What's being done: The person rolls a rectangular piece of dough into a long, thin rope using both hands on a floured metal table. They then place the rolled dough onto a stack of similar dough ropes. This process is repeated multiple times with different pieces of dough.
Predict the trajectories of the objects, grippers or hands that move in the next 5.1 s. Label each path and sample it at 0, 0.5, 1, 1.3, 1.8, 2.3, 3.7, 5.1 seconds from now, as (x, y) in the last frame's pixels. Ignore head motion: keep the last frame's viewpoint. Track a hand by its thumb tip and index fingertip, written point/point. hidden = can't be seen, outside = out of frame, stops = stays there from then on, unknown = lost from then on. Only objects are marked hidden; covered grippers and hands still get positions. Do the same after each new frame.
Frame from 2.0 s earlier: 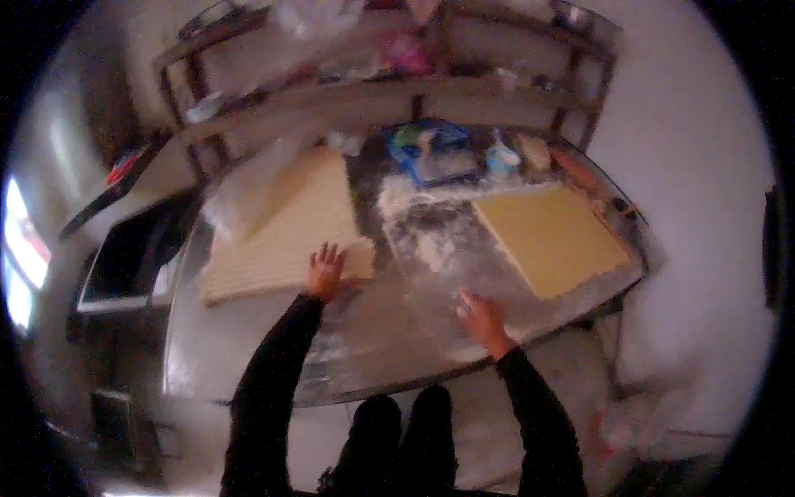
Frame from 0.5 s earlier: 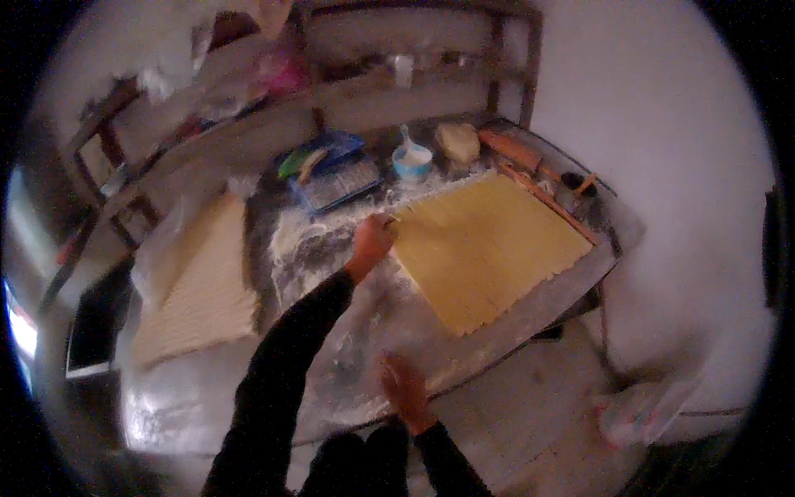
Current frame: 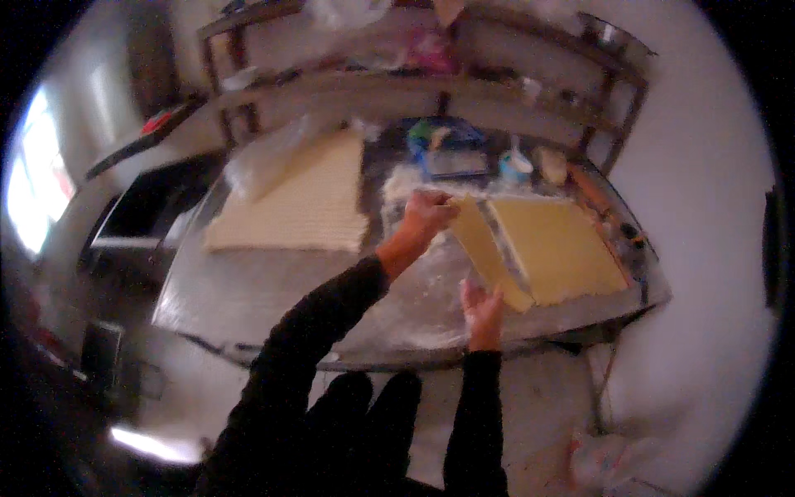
long yellow dough strip: (486, 255) (306, 302) (288, 302) (295, 302) (283, 305) (281, 306) (283, 307) (247, 308)
left hand: (457, 210)/(458, 209) (238, 288)/(242, 285) (308, 314)/(299, 291) (318, 314)/(310, 293) (329, 316)/(326, 295) (338, 317)/(338, 299) (301, 318)/(296, 300) (250, 316)/(249, 302)
right hand: (489, 287)/(482, 279) (396, 311)/(392, 308) (357, 304)/(366, 276) (342, 309)/(340, 279) (336, 316)/(329, 285) (345, 315)/(342, 288) (313, 319)/(307, 290) (270, 317)/(263, 293)

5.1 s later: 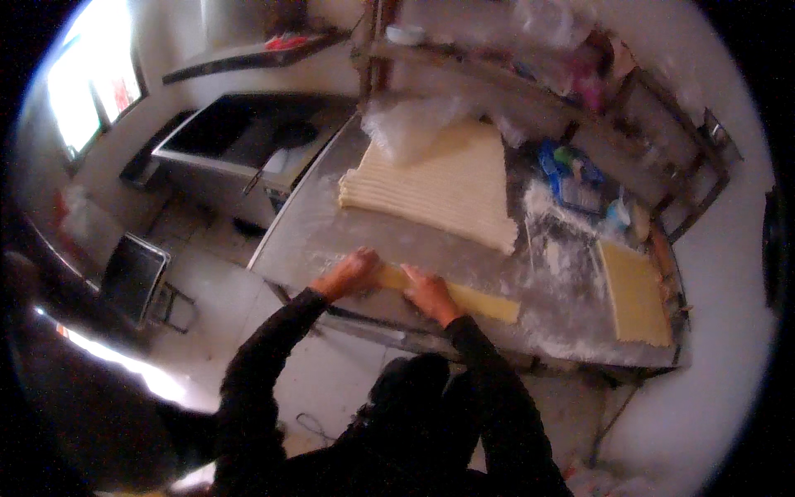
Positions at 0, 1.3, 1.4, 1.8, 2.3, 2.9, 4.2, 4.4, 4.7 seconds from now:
long yellow dough strip: (400, 278) (421, 289) (427, 288) (428, 289) (437, 293) (434, 295) (421, 295) (410, 292) (401, 292)
left hand: (376, 284)/(379, 269) (347, 280)/(349, 263) (349, 279)/(350, 262) (462, 301)/(462, 280) (488, 318)/(489, 298) (473, 314)/(476, 302) (405, 300)/(412, 287) (393, 298)/(398, 288) (371, 292)/(375, 281)
right hand: (405, 292)/(404, 264) (440, 304)/(439, 277) (464, 309)/(465, 283) (503, 317)/(507, 294) (503, 316)/(508, 292) (508, 325)/(507, 310) (435, 315)/(435, 294) (416, 312)/(415, 290) (396, 309)/(395, 291)

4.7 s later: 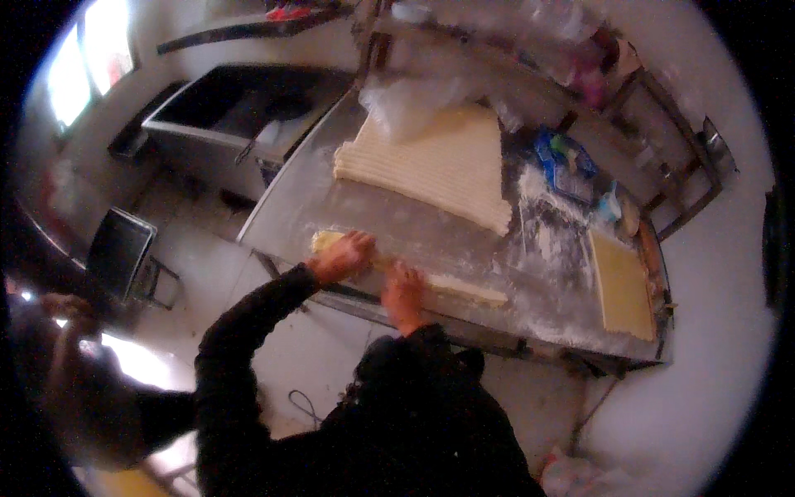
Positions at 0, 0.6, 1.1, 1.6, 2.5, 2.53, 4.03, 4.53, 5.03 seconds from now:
long yellow dough strip: (397, 267) (401, 270) (397, 268) (397, 270) (407, 227) (398, 224) (419, 239) (408, 232) (406, 205)
left hand: (367, 266)/(372, 255) (325, 257)/(332, 240) (322, 257)/(325, 242) (338, 238)/(335, 228) (336, 219)/(330, 213) (335, 218)/(329, 213) (415, 238)/(409, 232) (378, 226)/(373, 219) (344, 187)/(337, 185)
right hand: (391, 283)/(391, 266) (344, 266)/(349, 243) (345, 266)/(350, 244) (458, 284)/(461, 272) (429, 238)/(431, 223) (410, 231)/(412, 216) (443, 245)/(443, 240) (463, 249)/(465, 247) (478, 233)/(481, 228)

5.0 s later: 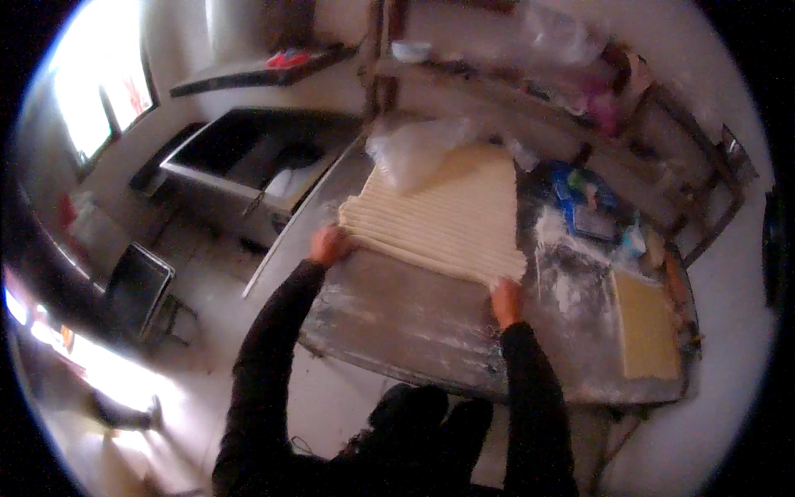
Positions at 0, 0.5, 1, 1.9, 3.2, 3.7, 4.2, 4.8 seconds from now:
left hand: (351, 244)/(344, 241) (339, 241)/(333, 228) (351, 239)/(349, 226) (399, 258)/(397, 221) (491, 291)/(497, 263) (384, 253)/(384, 215) (367, 249)/(369, 213) (516, 284)/(520, 257)
right hand: (491, 288)/(495, 281) (507, 291)/(512, 286) (514, 298)/(524, 284) (487, 291)/(506, 264) (520, 264)/(528, 257) (503, 295)/(519, 263) (523, 302)/(534, 277) (580, 374)/(589, 362)

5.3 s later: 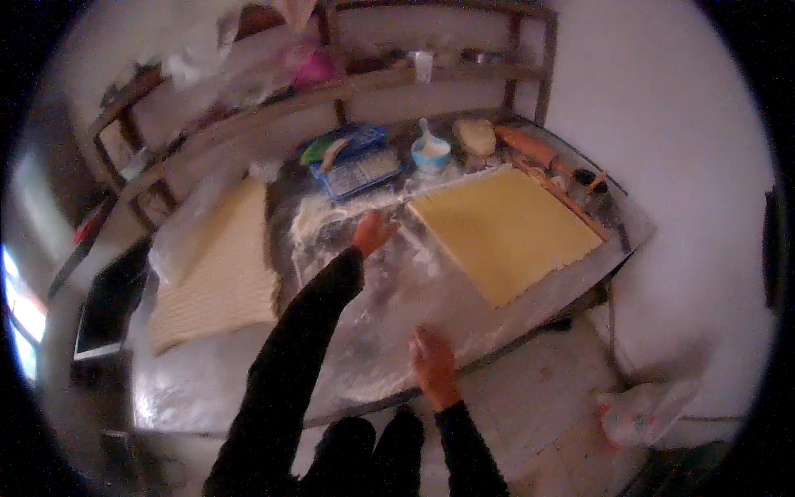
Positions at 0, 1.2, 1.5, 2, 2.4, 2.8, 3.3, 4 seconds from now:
long yellow dough strip: (461, 250) (474, 254) (463, 255) (314, 348) (245, 376) (255, 371) (251, 371) (258, 372)
left hand: (400, 226)/(390, 210) (446, 221)/(439, 217) (426, 237)/(423, 231) (219, 349)/(228, 346) (178, 378)/(177, 375) (271, 387)/(258, 368) (286, 379)/(272, 363) (292, 379)/(287, 366)
right hand: (415, 344)/(419, 329) (414, 348)/(419, 332) (470, 289)/(450, 284) (396, 335)/(383, 326) (326, 342)/(321, 339) (307, 378)/(306, 344) (296, 384)/(275, 358) (305, 376)/(303, 363)

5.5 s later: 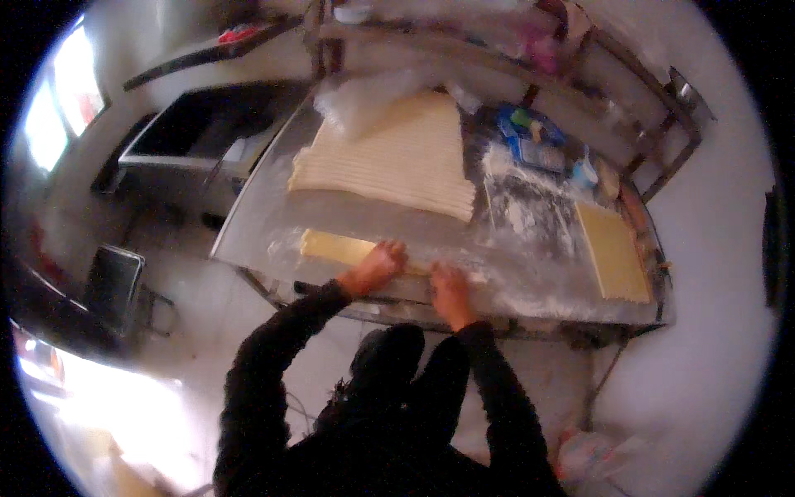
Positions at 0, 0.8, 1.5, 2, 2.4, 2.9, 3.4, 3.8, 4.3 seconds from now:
long yellow dough strip: (400, 265) (378, 264) (374, 261) (372, 262) (385, 225) (376, 228) (379, 228) (376, 228) (383, 229)
left hand: (399, 271)/(400, 262) (346, 265)/(349, 247) (302, 258)/(304, 248) (313, 252)/(312, 245) (328, 229)/(325, 217) (313, 229)/(310, 222) (308, 230)/(308, 225) (303, 229)/(300, 226) (314, 233)/(311, 227)
right hand: (432, 285)/(432, 265) (384, 281)/(382, 254) (341, 267)/(340, 246) (420, 279)/(426, 265) (438, 251)/(440, 236) (428, 244)/(429, 230) (337, 232)/(332, 224) (311, 228)/(310, 226) (334, 233)/(335, 233)

